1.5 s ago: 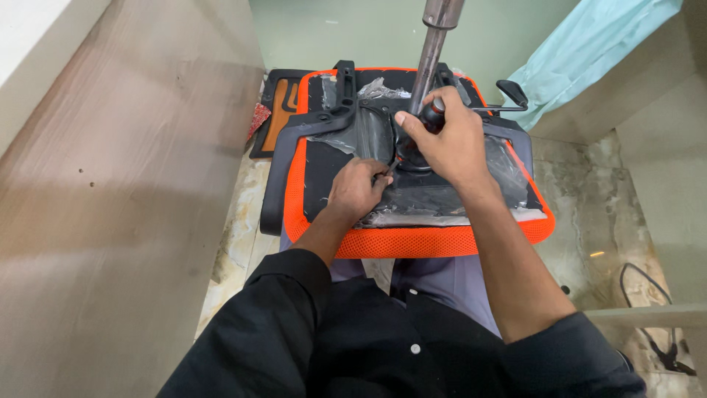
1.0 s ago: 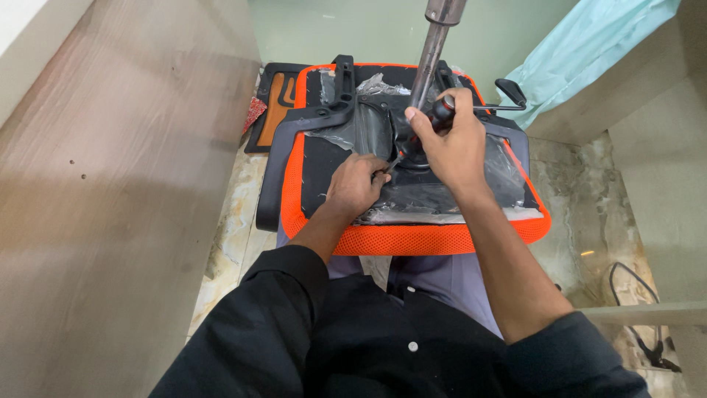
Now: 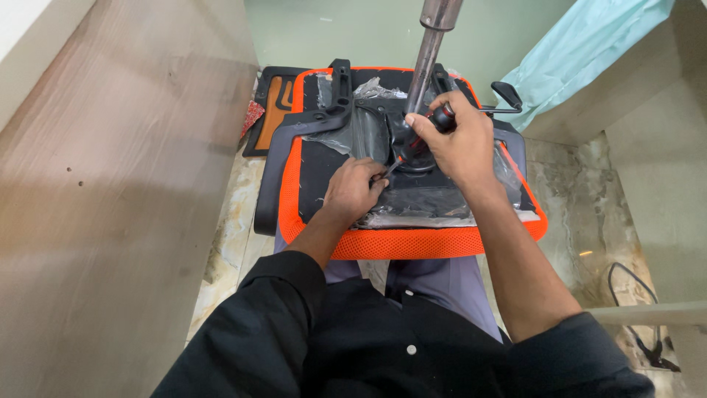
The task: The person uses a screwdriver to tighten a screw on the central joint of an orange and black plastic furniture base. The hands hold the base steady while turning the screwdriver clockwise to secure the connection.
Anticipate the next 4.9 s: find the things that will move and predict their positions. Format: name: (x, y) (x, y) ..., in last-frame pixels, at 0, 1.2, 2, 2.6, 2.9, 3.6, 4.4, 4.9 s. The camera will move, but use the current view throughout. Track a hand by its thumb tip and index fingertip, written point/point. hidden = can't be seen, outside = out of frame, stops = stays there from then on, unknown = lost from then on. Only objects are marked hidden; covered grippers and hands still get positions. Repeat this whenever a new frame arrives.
right hand: (415, 121)/(436, 109) (415, 135)/(414, 99) (401, 123)/(419, 115) (411, 135)/(416, 95) (411, 117)/(434, 107) (410, 135)/(419, 98) (408, 121)/(435, 117) (406, 121)/(430, 116)

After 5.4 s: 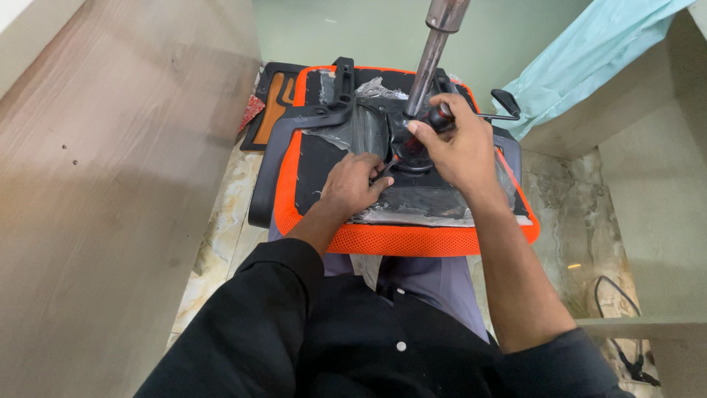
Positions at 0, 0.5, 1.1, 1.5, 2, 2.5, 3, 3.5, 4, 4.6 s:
black and red screwdriver: (425, 128) (423, 130) (425, 135) (421, 133) (411, 129) (413, 127) (416, 129) (411, 126) stops
orange and black office chair seat: (405, 158) (404, 158) (405, 161) (404, 162) (401, 160) (399, 158) (396, 161) (395, 163) stops
left hand: (388, 185)/(379, 173) (381, 182)/(379, 173) (377, 182)/(378, 176) (377, 184)/(378, 175) (373, 184)/(377, 176) (375, 182)/(382, 172) (376, 182)/(379, 172) (372, 187)/(379, 180) (375, 186)/(374, 183) (381, 182)/(379, 166)
right hand: (415, 130)/(434, 107) (416, 129)/(429, 100) (418, 126)/(437, 116) (409, 129)/(430, 114) (399, 140)/(409, 121) (403, 133)/(420, 100) (404, 118)/(429, 97) (405, 128)/(429, 93) (398, 126)/(424, 95) (399, 115)/(422, 93)

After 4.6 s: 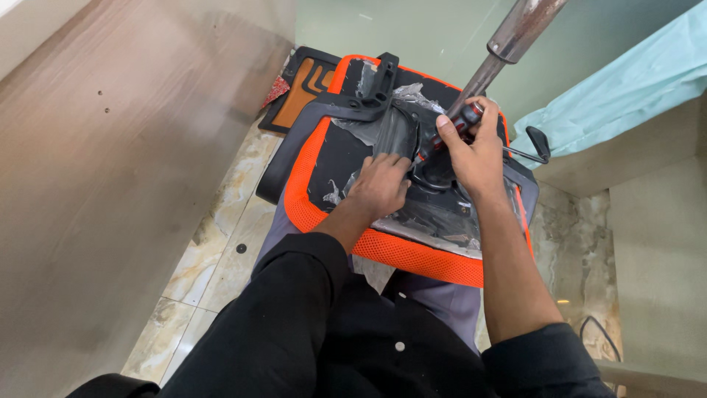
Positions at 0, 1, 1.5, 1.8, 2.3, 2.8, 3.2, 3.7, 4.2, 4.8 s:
black and red screwdriver: (450, 133) (439, 131) (446, 135) (440, 134) (443, 136) (435, 127) (429, 131) (432, 132) stops
left hand: (406, 185)/(407, 168) (407, 180)/(398, 166) (402, 179)/(392, 168) (397, 182)/(390, 164) (401, 189)/(385, 166) (394, 185)/(388, 165) (396, 182)/(390, 171) (397, 180)/(395, 175) (398, 179)/(389, 172) (398, 178)/(387, 175)
right hand: (442, 122)/(469, 104) (443, 120)/(461, 104) (440, 131)/(465, 109) (439, 123)/(453, 112) (444, 127)/(456, 109) (443, 117)/(441, 88) (429, 120)/(441, 105) (434, 119)/(447, 96) (430, 118)/(443, 106) (446, 138)/(450, 105)

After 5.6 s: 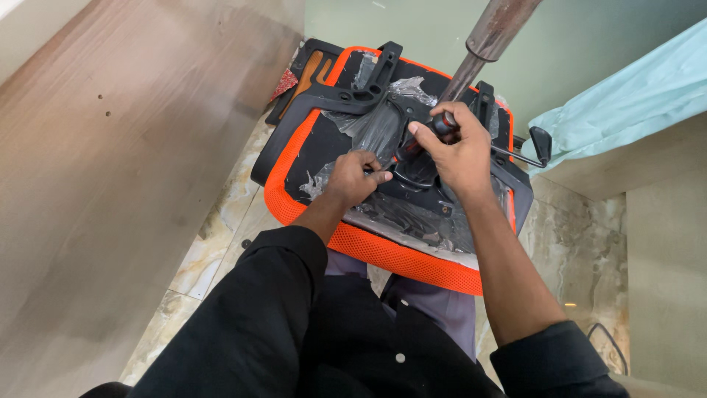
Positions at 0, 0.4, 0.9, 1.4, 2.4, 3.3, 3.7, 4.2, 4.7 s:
right hand: (415, 130)/(433, 116) (419, 131)/(429, 104) (416, 125)/(428, 101) (424, 132)/(430, 97) (424, 132)/(432, 103) (421, 141)/(429, 101) (416, 129)/(442, 115) (416, 125)/(432, 120) (417, 127)/(435, 119)

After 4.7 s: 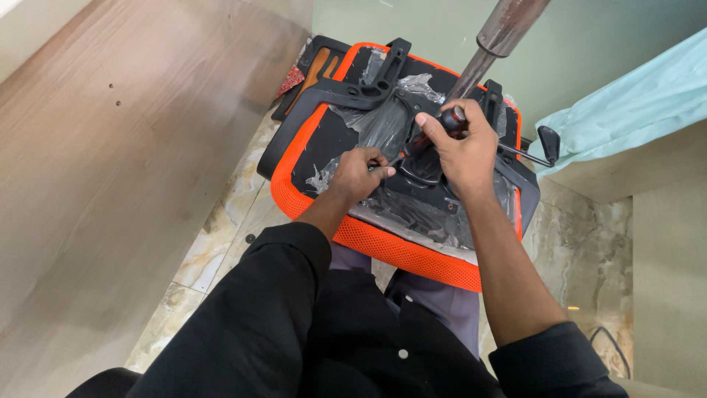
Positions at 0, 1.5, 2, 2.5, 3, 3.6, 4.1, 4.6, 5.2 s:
right hand: (425, 123)/(443, 116) (431, 132)/(450, 117) (434, 133)/(446, 116) (436, 141)/(445, 117) (433, 139)/(446, 122) (426, 136)/(445, 130) (422, 140)/(445, 138) (430, 140)/(451, 128) (431, 140)/(460, 135)

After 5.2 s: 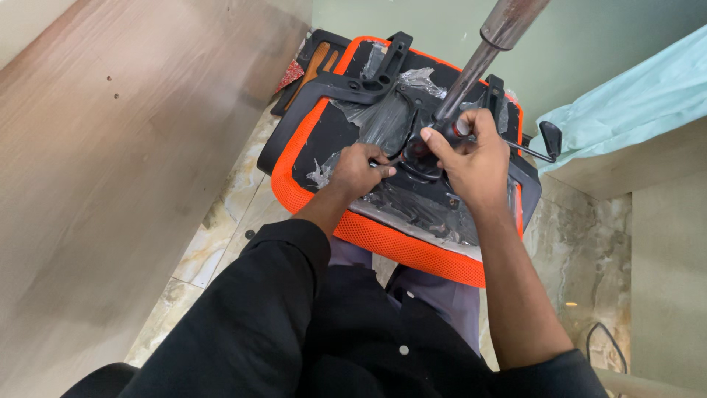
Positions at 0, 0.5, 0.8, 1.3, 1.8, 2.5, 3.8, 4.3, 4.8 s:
right hand: (430, 137)/(459, 131) (428, 137)/(448, 132) (433, 140)/(441, 115) (435, 137)/(441, 105) (428, 136)/(443, 110) (427, 129)/(439, 114) (437, 130)/(453, 125) (432, 122)/(447, 122) (428, 127)/(452, 127)

